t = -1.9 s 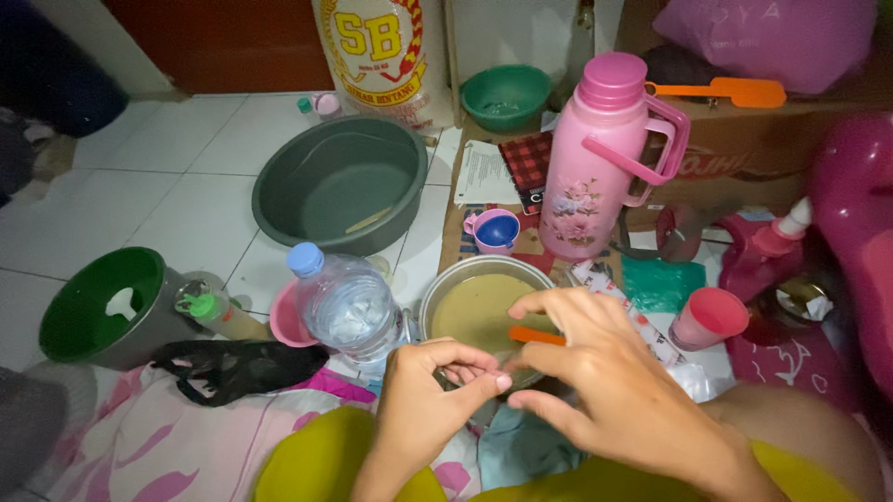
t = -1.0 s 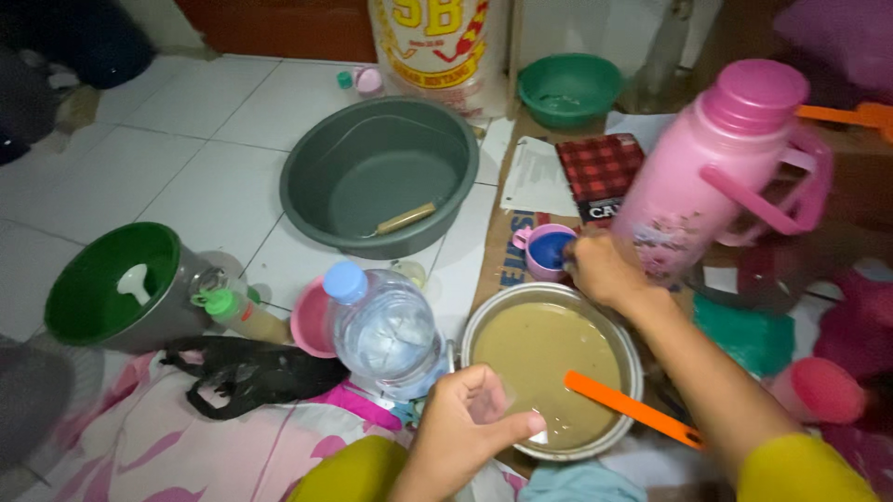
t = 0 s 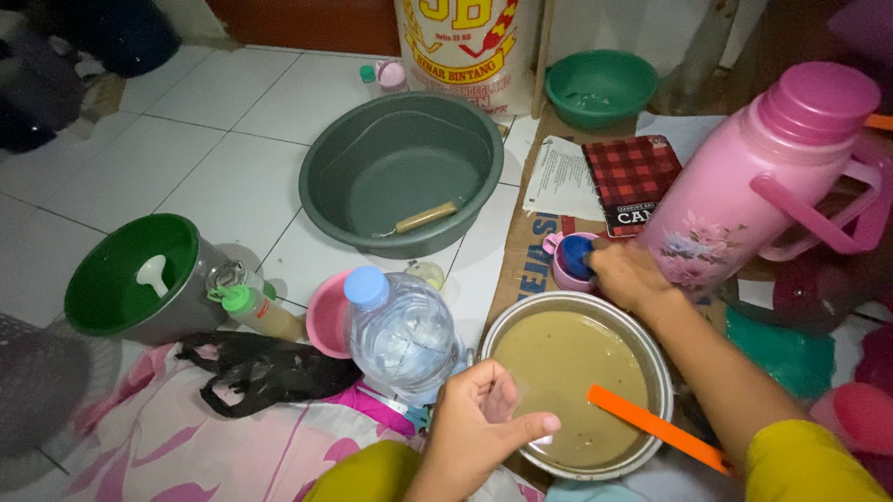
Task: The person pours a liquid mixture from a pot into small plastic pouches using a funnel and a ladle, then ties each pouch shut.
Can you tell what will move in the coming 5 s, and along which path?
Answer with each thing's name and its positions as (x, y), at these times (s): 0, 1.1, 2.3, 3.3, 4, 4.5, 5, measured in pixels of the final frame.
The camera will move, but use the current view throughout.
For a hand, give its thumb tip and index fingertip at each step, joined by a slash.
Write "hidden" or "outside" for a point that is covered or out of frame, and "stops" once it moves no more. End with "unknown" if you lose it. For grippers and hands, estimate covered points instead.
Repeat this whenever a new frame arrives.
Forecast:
clear plastic pouch: (513, 407) (540, 419) outside (498, 475) (503, 478) stops
blue plastic funnel: (578, 257) (626, 375) (545, 441) (473, 417) stops
orange plastic ladle: (647, 423) (647, 423) (647, 423) (648, 391) (593, 402) (621, 430) (609, 399)
left hand: (554, 424)/(514, 407) (597, 449)/(552, 419) (533, 480)/(530, 440) (490, 454)/(483, 417) stops
right hand: (601, 276)/(596, 271) (688, 425)/(666, 399) (688, 443)/(687, 378) (644, 406)/(639, 385) (617, 434)/(594, 410) (620, 442)/(617, 424) (611, 419)/(604, 399)

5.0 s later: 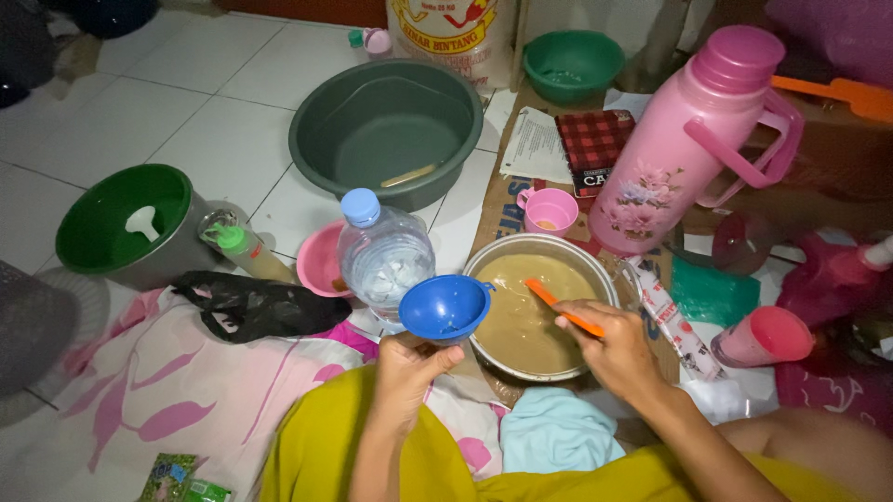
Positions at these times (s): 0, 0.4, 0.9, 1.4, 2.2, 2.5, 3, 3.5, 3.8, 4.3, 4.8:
clear plastic pouch: (467, 374) (467, 374) (465, 374) (465, 373) (467, 374) (460, 371) (453, 369) (453, 367) (460, 363) (455, 350) (460, 344)
blue plastic funnel: (445, 308) (443, 309) (442, 308) (441, 308) (441, 309) (435, 306) (435, 305) (432, 303) (428, 295) (437, 289) (460, 275)
orange plastic ladle: (561, 308) (548, 328) (591, 362) (574, 323) (597, 338) (592, 331) (599, 326) (584, 334) (612, 329) (641, 325) (708, 287)
left hand: (460, 353)/(455, 326) (459, 352)/(454, 325) (458, 352)/(452, 324) (459, 352)/(452, 324) (460, 351)/(454, 323) (456, 349)/(450, 322) (456, 348)/(450, 326) (455, 345)/(448, 323) (451, 336)/(442, 312) (456, 329)/(447, 304) (472, 319)/(467, 298)
right hand: (562, 324)/(557, 308) (555, 347)/(549, 330) (610, 379)/(596, 363) (587, 346)/(579, 330) (605, 333)/(601, 328) (622, 337)/(615, 323) (638, 374)/(639, 354) (611, 362)/(612, 344) (658, 342)/(656, 329) (707, 330)/(704, 319) (806, 282)/(800, 274)

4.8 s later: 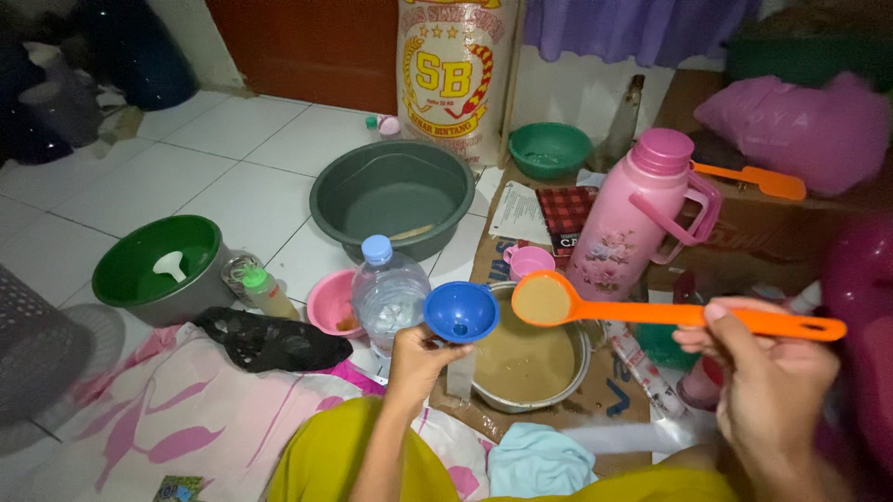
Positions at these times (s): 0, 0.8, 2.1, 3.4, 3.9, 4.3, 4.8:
orange plastic ladle: (649, 314) (614, 303) (547, 370) (598, 351) (655, 299) (610, 317) (589, 342)
right hand: (718, 312)/(715, 306) (661, 311)/(667, 291) (608, 445)/(616, 425) (633, 363)/(632, 351) (717, 314)/(721, 306) (661, 334)/(669, 319) (631, 374)/(643, 354)

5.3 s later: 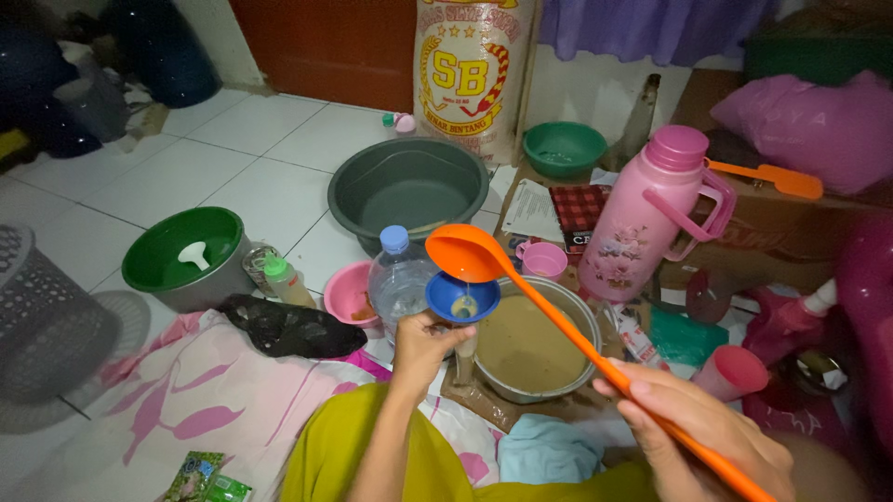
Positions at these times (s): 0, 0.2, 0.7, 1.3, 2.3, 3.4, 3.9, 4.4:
clear plastic pouch: (465, 357) (464, 356) (464, 333) (490, 308) (503, 306) (502, 302) (500, 301) (510, 299)
blue plastic funnel: (462, 297) (460, 299) (457, 258) (493, 229) (513, 235) (508, 223) (505, 224) (523, 243)
orange plastic ladle: (579, 342) (587, 330) (589, 322) (621, 324) (690, 213) (707, 218) (598, 336) (559, 350)
left hand: (473, 333)/(469, 316) (472, 331)/(467, 316) (470, 299)/(465, 289) (502, 270)/(499, 260) (519, 272)/(511, 266) (515, 263)/(509, 259) (512, 265)/(509, 255) (519, 268)/(521, 262)
right hand: (627, 401)/(637, 377) (638, 384)/(650, 356) (617, 339)/(620, 327) (659, 329)/(657, 321) (761, 215)/(782, 191) (787, 258)/(805, 244) (626, 351)/(630, 338) (600, 340)/(605, 355)

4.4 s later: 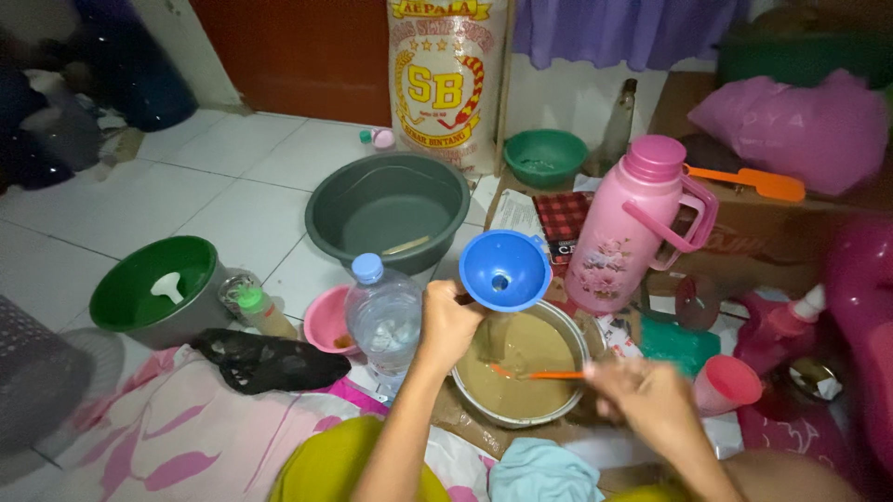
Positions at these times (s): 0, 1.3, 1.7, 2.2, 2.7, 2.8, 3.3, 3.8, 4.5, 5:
clear plastic pouch: (493, 332) (489, 281) (518, 261) (538, 306) (551, 321) (559, 316) (571, 339) (583, 335) (569, 299) (576, 303)
blue plastic funnel: (504, 271) (523, 262) (540, 279) stops
orange plastic ladle: (551, 375) (582, 390) stops
left hand: (500, 298)/(502, 291) (489, 262)/(490, 263) (517, 218)/(516, 223) (541, 239)/(538, 243) (564, 243)/(559, 247) (570, 238)/(565, 240) (577, 247)/(574, 242) (562, 271)/(576, 250) (575, 248)/(589, 240) (581, 259)/(590, 246)
right hand: (591, 368)/(598, 382) (513, 250)/(514, 234) (571, 256)/(556, 239) (547, 495)/(562, 474) (560, 468)/(559, 469) (563, 461)/(557, 457) (596, 268)/(593, 252) (603, 251)/(602, 247) (576, 207)/(570, 207) (585, 222)/(579, 222)

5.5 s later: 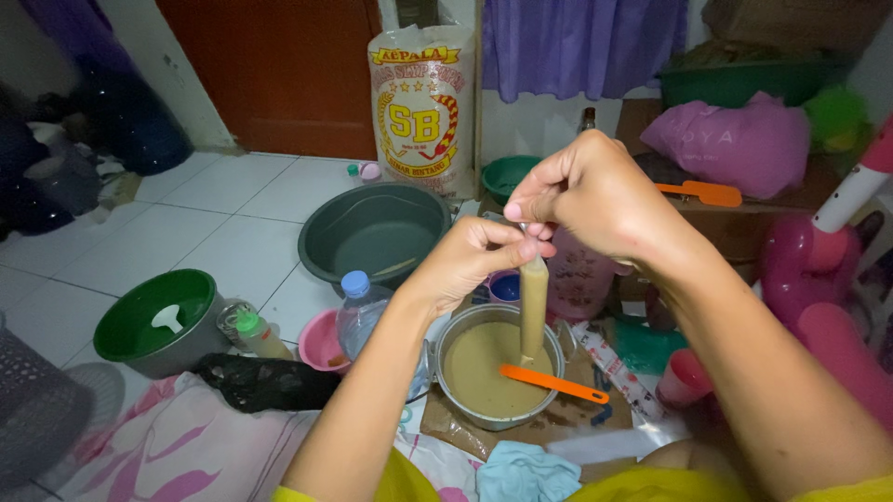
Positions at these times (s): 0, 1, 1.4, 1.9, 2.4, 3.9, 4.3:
clear plastic pouch: (533, 296) (516, 296) (510, 332) (506, 343) (514, 362) (505, 402) (552, 371)
left hand: (535, 250)/(547, 249) (499, 229)/(513, 237) (487, 257)/(497, 265) (466, 289)/(477, 290) (473, 293)/(483, 296) (551, 351)/(557, 362) (554, 366)/(555, 356)
right hand: (524, 208)/(516, 212) (525, 348)/(549, 333) (552, 383)/(535, 372) (531, 397)/(524, 380) (553, 417)/(534, 394) (561, 335)/(567, 342) (586, 370)/(600, 388)

